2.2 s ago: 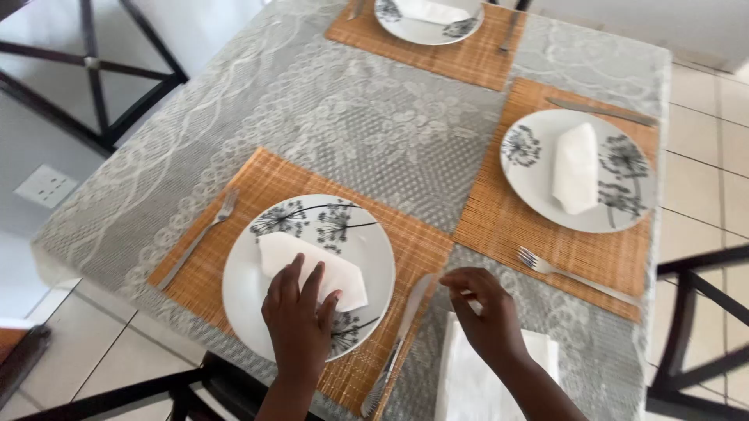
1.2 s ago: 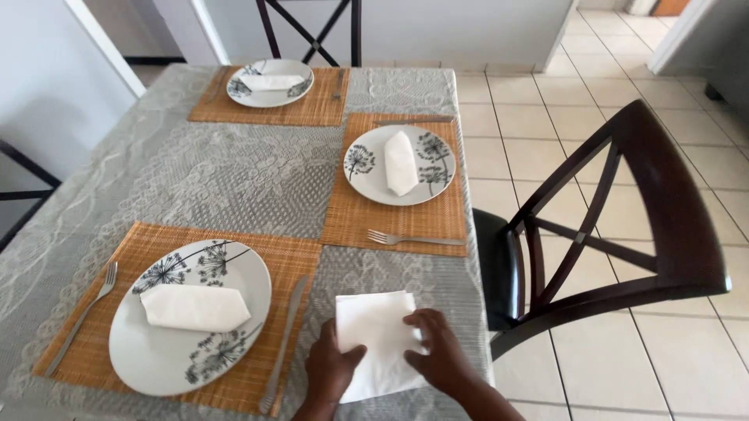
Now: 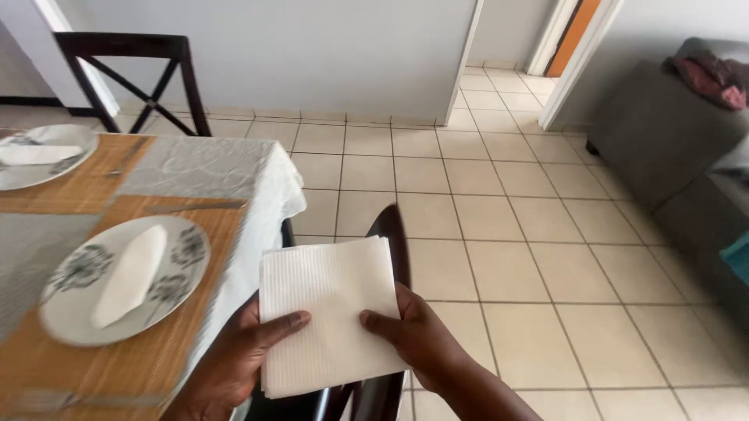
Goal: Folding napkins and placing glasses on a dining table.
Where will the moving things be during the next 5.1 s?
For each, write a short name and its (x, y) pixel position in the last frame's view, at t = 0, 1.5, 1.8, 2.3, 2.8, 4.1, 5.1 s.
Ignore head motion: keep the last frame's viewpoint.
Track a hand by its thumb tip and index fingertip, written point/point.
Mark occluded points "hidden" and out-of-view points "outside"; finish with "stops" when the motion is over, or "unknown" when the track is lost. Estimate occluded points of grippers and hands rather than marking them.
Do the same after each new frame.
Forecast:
stack of white paper napkins: (330, 316) (328, 64) (302, 37) (235, 28) (153, 18) outside outside
left hand: (303, 309)/(299, 294) (334, 90)/(313, 65) (317, 59)/(291, 40) (239, 49)/(219, 32) (156, 32)/(146, 30) outside outside
right hand: (363, 313)/(363, 295) (332, 85)/(324, 94) (303, 46)/(295, 64) (239, 39)/(230, 49) (158, 25)/(157, 35) outside outside

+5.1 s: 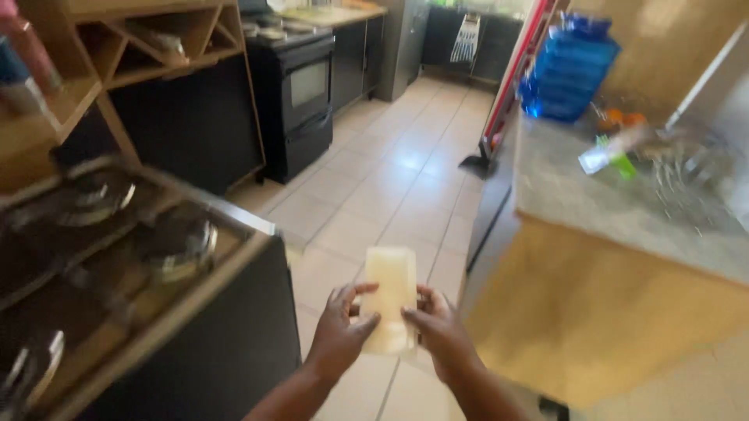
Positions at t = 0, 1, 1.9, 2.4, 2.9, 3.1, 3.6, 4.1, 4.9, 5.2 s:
stack of white paper napkins: (390, 299) (386, 120) (374, 69) (373, 44) (361, 23) (358, 20) (334, 11) (302, 14) (300, 5) (300, 5)
left hand: (378, 317)/(378, 290) (381, 127)/(378, 117) (370, 73)/(368, 67) (369, 50)/(368, 45) (357, 29)/(356, 26) (354, 25)/(353, 23) (330, 16)/(326, 13) (301, 19)/(295, 15) (317, 10)/(310, 3) (307, 7)/(296, 1)
right hand: (406, 309)/(408, 289) (394, 129)/(395, 129) (378, 77)/(381, 78) (377, 52)/(378, 53) (365, 29)/(366, 30) (362, 26)/(362, 28) (352, 18)/(349, 19) (336, 13)/(332, 13) (308, 14)/(304, 9) (305, 15)/(300, 6)

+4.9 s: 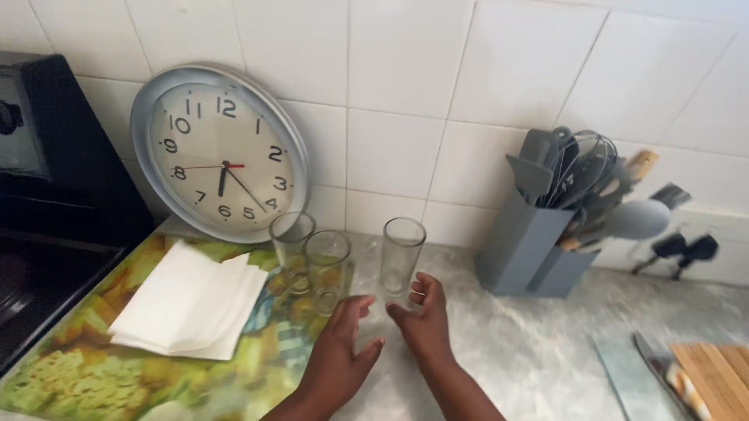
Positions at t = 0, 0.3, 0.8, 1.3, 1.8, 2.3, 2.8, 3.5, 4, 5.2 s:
tall clear drinking glass: (400, 256) (398, 258) (403, 272) outside hidden hidden hidden hidden hidden hidden
left hand: (380, 343)/(373, 298) (400, 286)/(366, 248) (416, 293)/(383, 253) outside/(208, 402) unknown
right hand: (389, 306)/(418, 275) (386, 298)/(405, 260) (389, 311)/(394, 272) outside/(256, 420) unknown

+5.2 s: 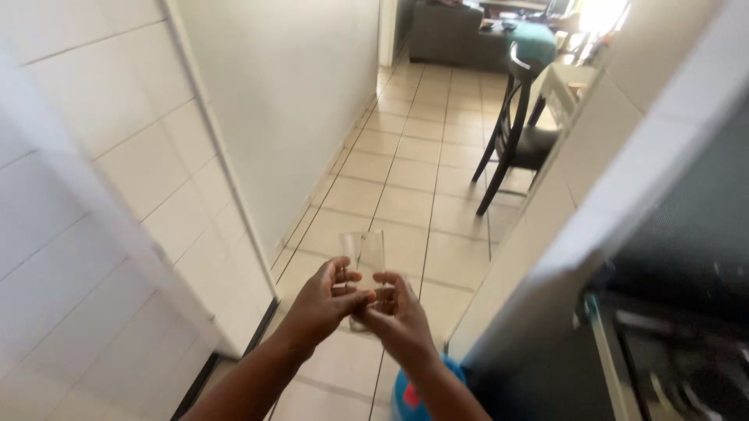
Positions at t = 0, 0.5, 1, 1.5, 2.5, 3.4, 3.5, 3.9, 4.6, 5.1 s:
tall clear drinking glass: (364, 278) (380, 170) (435, 125) (499, 95) (615, 104) (675, 127) (675, 130) (678, 135) (680, 108) (680, 108)
left hand: (368, 295)/(344, 263) (381, 180)/(373, 170) (435, 131)/(433, 130) (498, 100)/(496, 101) (608, 110)/(610, 112) (667, 139)/(676, 131) (665, 142)/(677, 133) (667, 147)/(681, 138) (647, 126)/(659, 106) (656, 115)/(691, 93)
right hand: (358, 304)/(374, 277) (373, 187)/(389, 185) (426, 135)/(442, 140) (489, 105)/(505, 111) (593, 116)/(614, 119) (639, 147)/(665, 149) (638, 149)/(662, 151) (632, 150)/(655, 154) (635, 128)/(663, 130) (640, 123)/(680, 122)

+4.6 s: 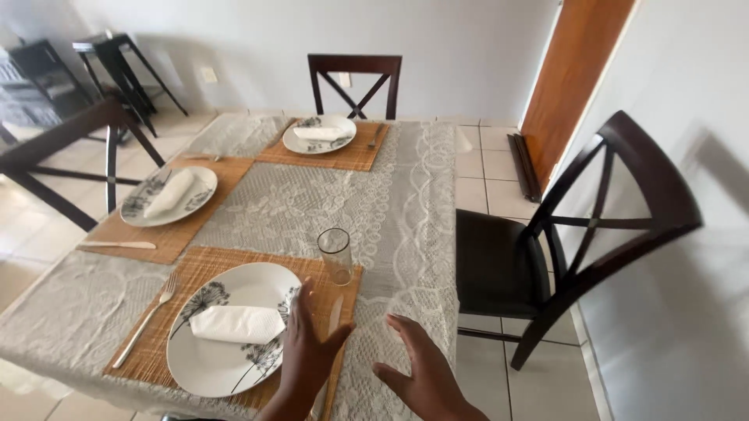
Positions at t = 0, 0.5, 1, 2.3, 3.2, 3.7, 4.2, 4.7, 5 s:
left hand: (354, 326)/(306, 278) (467, 398)/(427, 301) outside unknown
right hand: (374, 366)/(387, 314) outside/(501, 360) outside unknown

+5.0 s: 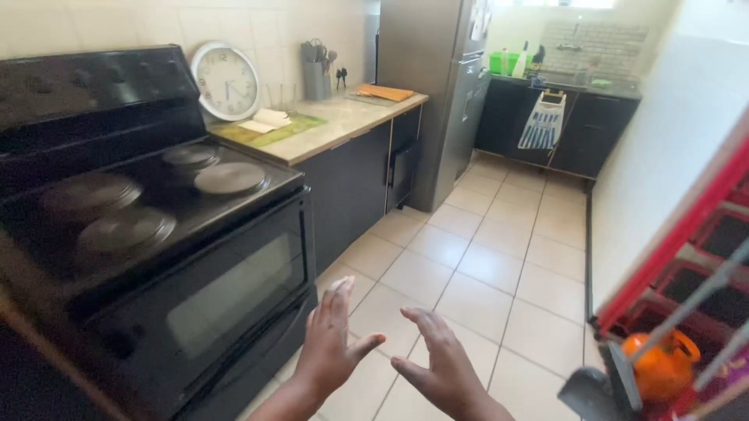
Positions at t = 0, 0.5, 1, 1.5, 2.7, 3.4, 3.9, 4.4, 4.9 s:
tall clear drinking glass: hidden (289, 97) (289, 97) (289, 97) (285, 100) (289, 96) (303, 127) (347, 197) (312, 326)
left hand: (382, 335)/(347, 276) (403, 219)/(380, 182) (378, 162)/(359, 134) (334, 131)/(315, 111) (293, 118)/(276, 112) (298, 108)/(274, 102) (301, 133)/(274, 149) (337, 208)/(321, 239) (309, 347)/outside
right hand: (395, 360)/(407, 310) (404, 221)/(411, 196) (380, 160)/(382, 142) (343, 131)/(342, 117) (287, 123)/(281, 113) (297, 123)/(283, 114) (315, 152)/(288, 152) (361, 224)/(320, 230) (331, 339)/(284, 379)

